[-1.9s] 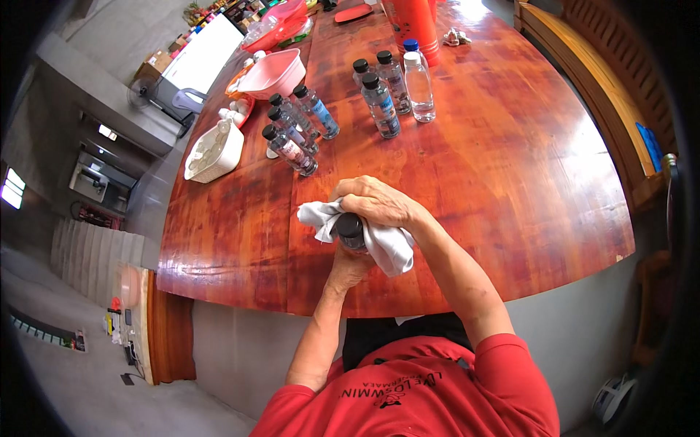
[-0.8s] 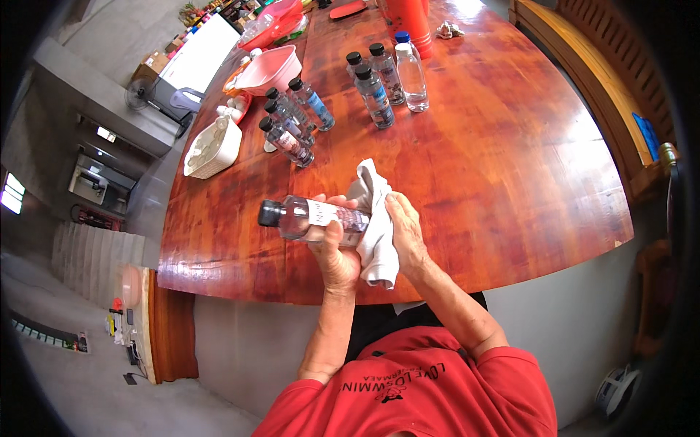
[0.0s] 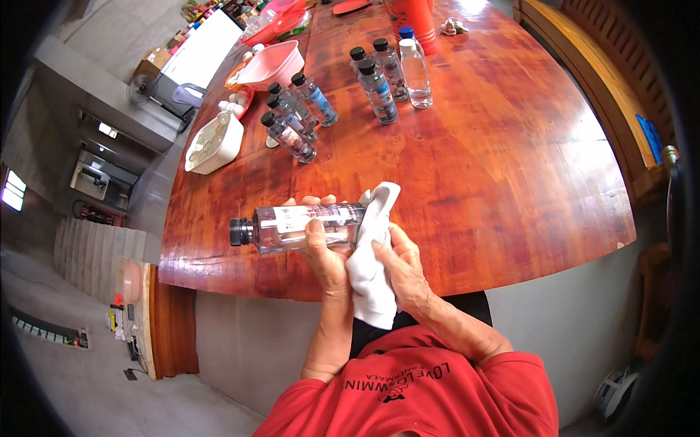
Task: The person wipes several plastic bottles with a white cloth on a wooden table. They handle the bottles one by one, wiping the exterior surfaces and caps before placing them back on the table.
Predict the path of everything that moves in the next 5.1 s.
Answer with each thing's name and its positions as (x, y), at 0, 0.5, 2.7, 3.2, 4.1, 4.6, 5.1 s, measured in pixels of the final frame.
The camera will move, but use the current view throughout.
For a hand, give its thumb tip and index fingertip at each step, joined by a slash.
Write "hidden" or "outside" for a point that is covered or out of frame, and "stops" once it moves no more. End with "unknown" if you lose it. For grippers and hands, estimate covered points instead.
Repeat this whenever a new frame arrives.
white cloth: (372, 257) (346, 238) (369, 236) (370, 236) (390, 268) (379, 275) (368, 248)
black-capped clear bottle with pink label: (301, 227) (304, 219) (319, 217) (352, 248) (329, 241) (322, 238) (330, 238)
left hand: (307, 222)/(293, 201) (300, 233)/(338, 211) (319, 235)/(338, 207) (367, 260)/(362, 222) (283, 256)/(331, 209) (293, 267)/(330, 213) (307, 263)/(348, 213)
right hand: (374, 241)/(368, 224) (371, 256)/(370, 231) (376, 250)/(380, 224) (363, 207)/(348, 207) (385, 237)/(368, 237) (389, 254)/(378, 253) (372, 260)/(376, 231)

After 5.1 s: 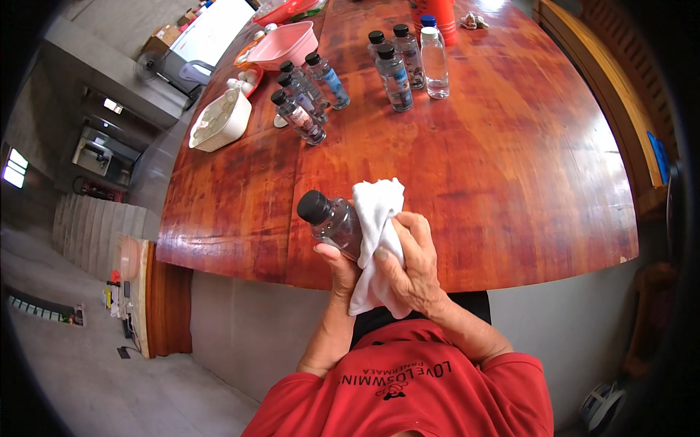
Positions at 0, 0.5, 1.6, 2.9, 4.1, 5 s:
white cloth: (376, 238) (381, 227) (387, 213) (404, 218) (431, 242) (385, 235)
black-capped clear bottle with pink label: (337, 225) (352, 225) hidden hidden (467, 261) (322, 205)
left hand: (312, 250)/(357, 200) (363, 238)/(376, 206) (427, 239)/(409, 205) (432, 245)/(410, 209) (442, 262)/(432, 230) (293, 217)/(351, 190)
right hand: (380, 251)/(386, 221) (381, 239)/(382, 201) (411, 223)/(400, 201) (413, 225)/(413, 175) (432, 253)/(418, 225) (391, 241)/(391, 210)

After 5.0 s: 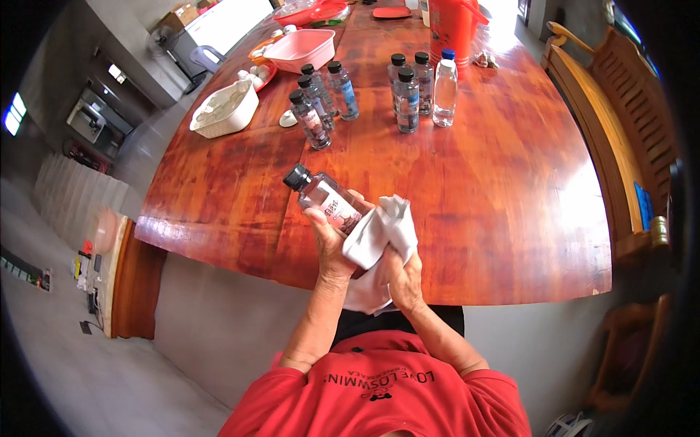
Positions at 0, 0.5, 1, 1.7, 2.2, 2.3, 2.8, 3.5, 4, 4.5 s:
white cloth: (380, 243) (369, 254) (387, 232) (388, 283) (430, 234) (430, 233) (431, 234) (431, 230) (432, 232) (399, 237)
black-capped clear bottle with pink label: (328, 204) (318, 217) (336, 220) (337, 198) (345, 127) (341, 119) (341, 103) stops
black-capped clear bottle with blue label: (407, 102) (407, 102) (407, 102) (407, 102) (407, 102) (407, 102) (407, 102) (405, 107) (391, 191) (381, 217)
left hand: (301, 211)/(355, 196) (288, 219)/(329, 200) (364, 240)/(349, 201) (360, 198)/(332, 177) (359, 126)/(337, 116) (356, 119)/(332, 109) (354, 107)/(320, 97) (418, 120)/(398, 105) (407, 211)/(389, 187) (403, 229)/(380, 199)
right hand: (385, 249)/(388, 221) (390, 231)/(365, 225) (393, 245)/(387, 231) (385, 252)/(377, 257) (433, 211)/(440, 207) (434, 211)/(440, 208) (434, 210)/(439, 208) (437, 210)/(450, 190) (440, 202)/(452, 182) (404, 224)/(413, 189)

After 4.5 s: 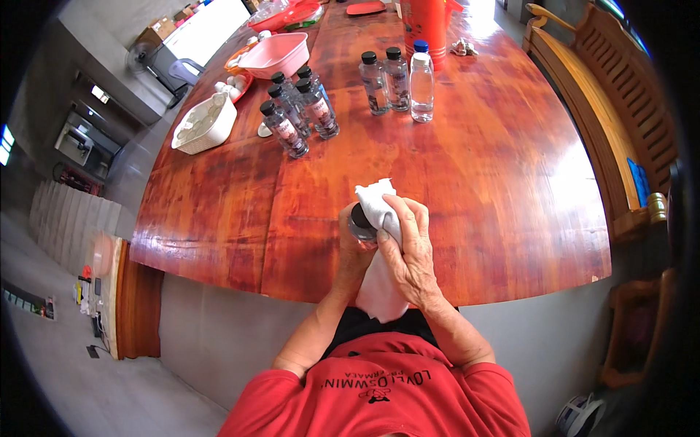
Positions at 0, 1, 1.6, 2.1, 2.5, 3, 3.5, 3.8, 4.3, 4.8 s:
white cloth: (380, 246) (389, 248) (382, 263) (361, 238) (401, 261) (395, 233) (413, 243) (363, 227) (383, 282) (371, 267)
black-capped clear bottle with blue label: (362, 224) (368, 222) (371, 223) (373, 224) (375, 225) (370, 223) (360, 219) (347, 225) (352, 219) (341, 232)
left hand: (388, 234)/(362, 205) (391, 230)/(368, 205) (401, 237)/(380, 211) (399, 240)/(373, 211) (398, 236)/(369, 207) (393, 237)/(369, 205) (377, 233)/(355, 200) (375, 235)/(354, 204) (356, 227)/(342, 195) (350, 248)/(346, 214)
right hand: (385, 232)/(391, 195) (389, 261)/(392, 233) (352, 224)/(341, 209) (375, 224)/(378, 196) (408, 217)/(410, 202) (395, 210)/(388, 195) (419, 219)/(419, 197) (362, 185)/(355, 176) (392, 258)/(391, 248) (368, 226)/(366, 203)

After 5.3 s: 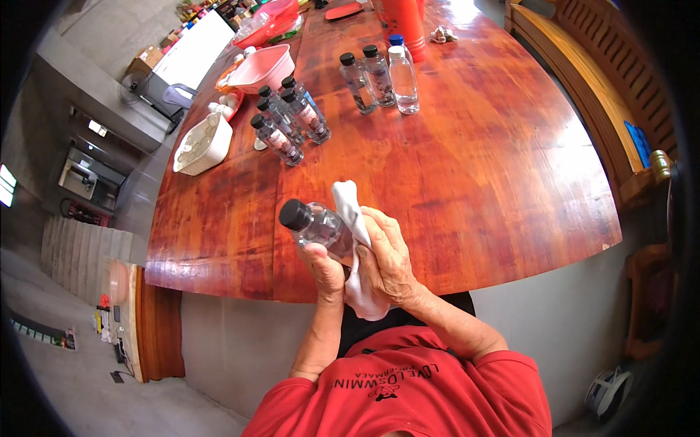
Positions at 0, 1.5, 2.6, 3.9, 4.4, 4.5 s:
white cloth: (357, 249) (352, 233) (378, 230) (415, 208) stops
black-capped clear bottle with blue label: (323, 229) (320, 239) (352, 221) (306, 133) stops
left hand: (303, 252)/(314, 211) (357, 260)/(317, 209) (377, 233)/(340, 205) (319, 123)/(281, 124) (363, 94)/(329, 82) (362, 92)/(329, 80)
right hand: (360, 246)/(361, 215) (353, 227)/(346, 205) (379, 212)/(378, 196) (413, 192)/(415, 177) stops

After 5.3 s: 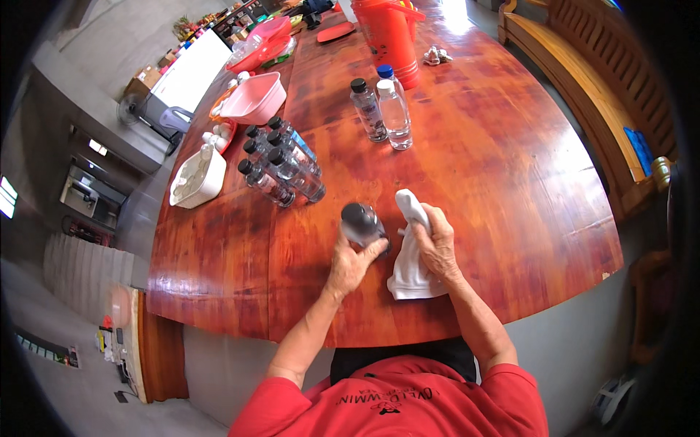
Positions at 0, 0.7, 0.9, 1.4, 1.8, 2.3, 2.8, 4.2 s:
white cloth: (411, 253) (388, 285) (369, 281) (373, 283) (392, 310) (373, 311) (376, 293) (386, 301)
black-capped clear bottle with dark print: (364, 228) (361, 269) (353, 264) (351, 264) (364, 270) (366, 268) (367, 265) (378, 275)
left hand: (385, 242)/(365, 216) (389, 281)/(360, 254) (358, 266)/(364, 254) (350, 270)/(363, 253) (389, 281)/(371, 257) (392, 278)/(369, 252) (389, 274)/(364, 246) (404, 288)/(378, 258)
right hand: (413, 225)/(415, 210) (352, 231)/(352, 234) (367, 271)/(374, 241) (376, 237)/(367, 234) (401, 291)/(403, 284) (338, 271)/(345, 262) (374, 245)/(366, 239) (393, 293)/(397, 260)

